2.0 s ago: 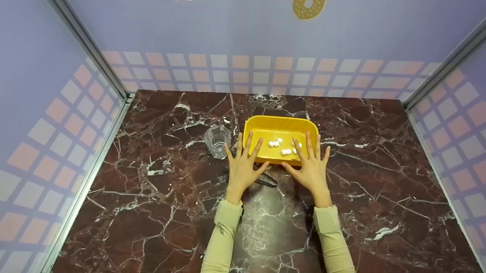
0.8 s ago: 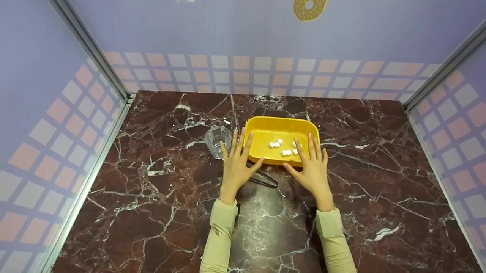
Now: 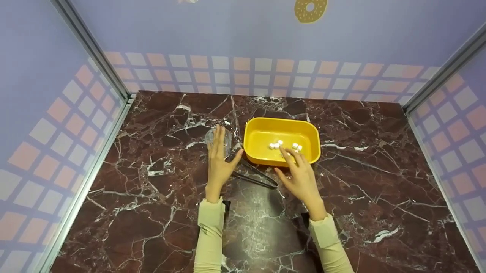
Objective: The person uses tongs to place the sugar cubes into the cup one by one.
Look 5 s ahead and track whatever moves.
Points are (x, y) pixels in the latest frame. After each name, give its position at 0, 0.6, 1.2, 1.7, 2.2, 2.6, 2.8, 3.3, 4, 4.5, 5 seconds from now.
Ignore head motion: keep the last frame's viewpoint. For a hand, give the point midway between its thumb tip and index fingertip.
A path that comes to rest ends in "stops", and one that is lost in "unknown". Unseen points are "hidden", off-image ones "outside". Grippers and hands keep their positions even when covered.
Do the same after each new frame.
dark metal tongs: (254, 174) (254, 174) (254, 174) (254, 174) (239, 183) (237, 191) (238, 197) (256, 189) (287, 144) (282, 146) (271, 146)
left hand: (230, 137) (210, 131) (216, 134) stops
right hand: (276, 155) (258, 170) (256, 171) (249, 170) (249, 169) (254, 176) (259, 181) (278, 172) (301, 139) (293, 137) (286, 137)

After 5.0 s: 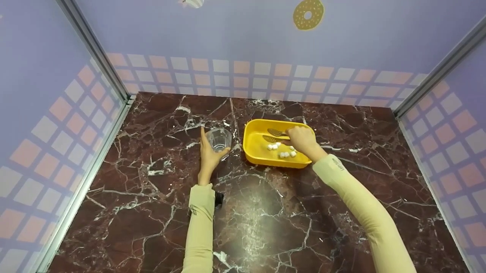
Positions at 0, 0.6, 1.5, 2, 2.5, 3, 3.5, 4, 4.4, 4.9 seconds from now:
dark metal tongs: (280, 137) (278, 144) (278, 144) (282, 138) (278, 122) (249, 125) (235, 133) (231, 135) (239, 131) (259, 124)
white sugar cube: (270, 147) (270, 147) (271, 146) hidden hidden hidden hidden (224, 147) hidden hidden
right hand: (284, 138) (282, 144) (284, 146) (285, 139) (278, 123) (253, 127) (241, 134) (239, 137) (244, 133) (263, 124)

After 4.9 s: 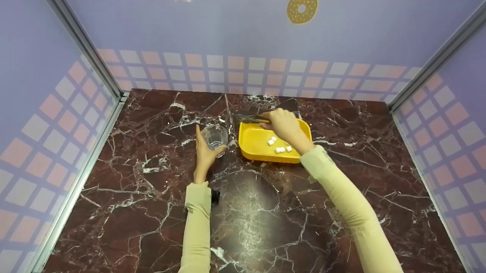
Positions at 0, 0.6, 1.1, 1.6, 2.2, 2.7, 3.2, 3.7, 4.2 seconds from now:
dark metal tongs: (254, 120) (284, 125) (286, 133) (283, 137) (283, 138) (283, 138) (285, 136) (283, 127) (266, 116)
right hand: (257, 120) (284, 124) (288, 135) (287, 139) (287, 139) (287, 139) (290, 138) (286, 128) (269, 118)

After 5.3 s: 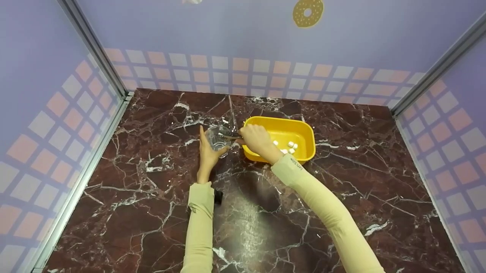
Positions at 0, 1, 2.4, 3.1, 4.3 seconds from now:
dark metal tongs: (231, 135) (242, 133) (292, 133) (284, 142) (284, 142)
right hand: (238, 137) (248, 136) (293, 134) (288, 144) (288, 143)

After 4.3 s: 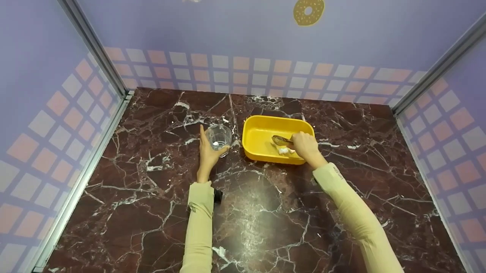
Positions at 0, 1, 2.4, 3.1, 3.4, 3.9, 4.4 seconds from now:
dark metal tongs: (285, 141) (278, 128) (232, 133) (233, 133) (240, 131) (259, 125) (279, 126)
right hand: (288, 143) (280, 130) (240, 133) (241, 134) (246, 134) (261, 126) (282, 128)

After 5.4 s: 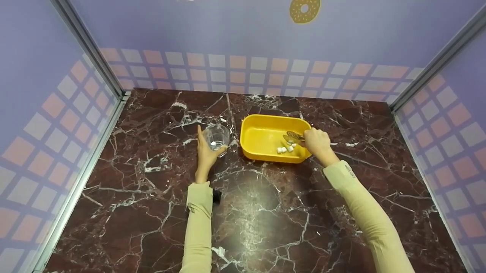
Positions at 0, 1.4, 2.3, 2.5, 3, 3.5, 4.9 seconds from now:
dark metal tongs: (296, 138) (296, 140) (296, 134) (293, 136) (289, 131) (262, 121) (227, 132)
white sugar cube: (294, 144) (293, 142) hidden hidden hidden hidden (219, 143)
right hand: (301, 140) (300, 141) (300, 135) (297, 138) (290, 133) (265, 121) (232, 132)

